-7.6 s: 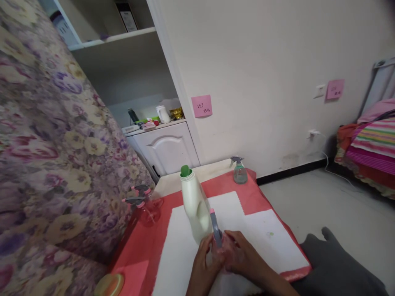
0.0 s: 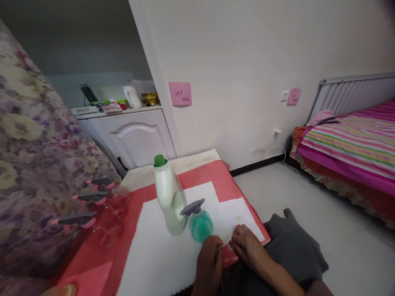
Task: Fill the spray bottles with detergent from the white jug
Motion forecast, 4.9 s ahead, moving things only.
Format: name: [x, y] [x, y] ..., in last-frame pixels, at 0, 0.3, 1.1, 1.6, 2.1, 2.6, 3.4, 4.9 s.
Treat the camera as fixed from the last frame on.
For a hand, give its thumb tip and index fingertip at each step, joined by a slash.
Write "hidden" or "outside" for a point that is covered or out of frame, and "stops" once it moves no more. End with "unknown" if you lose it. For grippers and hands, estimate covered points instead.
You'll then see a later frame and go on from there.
left hand: [220, 249]/[224, 251] [223, 260]/[231, 257] [220, 256]/[226, 251] [212, 246]/[214, 242] [209, 245]/[211, 242] [222, 252]/[225, 249] [226, 262]/[234, 255] [240, 278]/[241, 245]
right hand: [234, 243]/[232, 249] [244, 238]/[238, 235] [248, 205]/[247, 208] [233, 248]/[228, 240] [233, 242]/[230, 247] [236, 245]/[234, 251] [250, 247]/[241, 248] [252, 246]/[245, 246]

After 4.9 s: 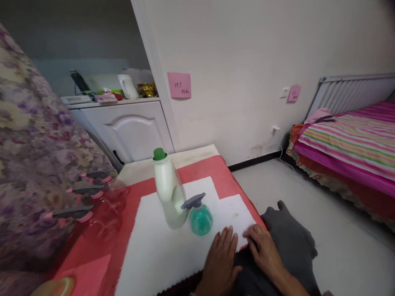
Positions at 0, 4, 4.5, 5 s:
green spray bottle: [201, 220] [193, 240] [192, 243] [192, 245]
grey spray head with pale green trigger: [194, 201] hidden hidden [181, 229]
right hand: [251, 238]/[244, 238] [188, 249]/[187, 228] [188, 251]/[188, 229] [189, 261]/[188, 229]

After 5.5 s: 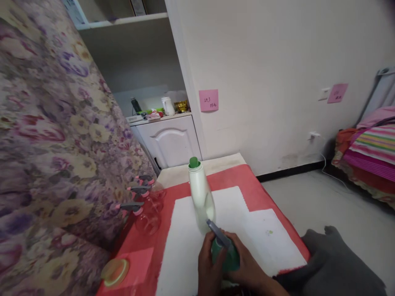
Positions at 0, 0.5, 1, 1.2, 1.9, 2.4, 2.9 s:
green spray bottle: [226, 254] [224, 256] [224, 258] [228, 259] [226, 260] [226, 258] [238, 248]
grey spray head with pale green trigger: [218, 234] [200, 227] [197, 234] [208, 238] [178, 236] [183, 245] [185, 245]
left hand: [224, 246]/[219, 232] [209, 238]/[205, 225] [205, 246]/[206, 227] [213, 256]/[215, 235] [174, 250]/[179, 236] [172, 260]/[181, 247] [170, 260]/[180, 244]
right hand: [227, 276]/[222, 235] [229, 278]/[223, 237] [227, 277]/[223, 237] [227, 278]/[224, 237] [227, 279]/[225, 239] [229, 279]/[227, 237] [239, 266]/[238, 226]

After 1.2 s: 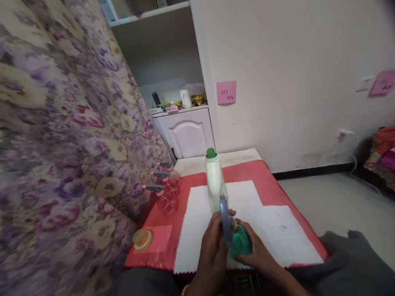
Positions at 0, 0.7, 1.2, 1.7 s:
green spray bottle: [239, 242] [237, 243] [237, 241] [250, 234]
grey spray head with pale green trigger: [225, 218] [196, 214] [197, 225] [199, 226]
left hand: [230, 233]/[231, 216] [193, 225]/[197, 215] [188, 236]/[196, 227] [186, 236]/[195, 224]
right hand: [238, 258]/[236, 223] [237, 258]/[237, 225] [240, 259]/[238, 224] [250, 250]/[251, 215]

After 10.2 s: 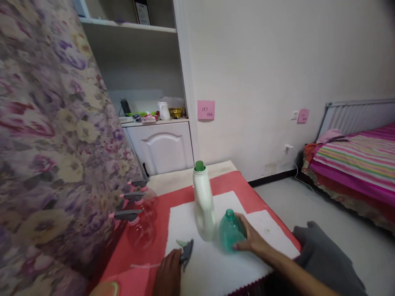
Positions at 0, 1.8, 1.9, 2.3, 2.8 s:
green spray bottle: [232, 231] [231, 244] stops
grey spray head with pale green trigger: [186, 252] [220, 219] [223, 217] stops
left hand: [173, 266]/[179, 252] [228, 221]/[219, 215] [230, 219]/[222, 214] [233, 223]/[225, 220] [232, 223]/[225, 216]
right hand: [234, 246]/[231, 214] [233, 264]/[228, 226] unknown

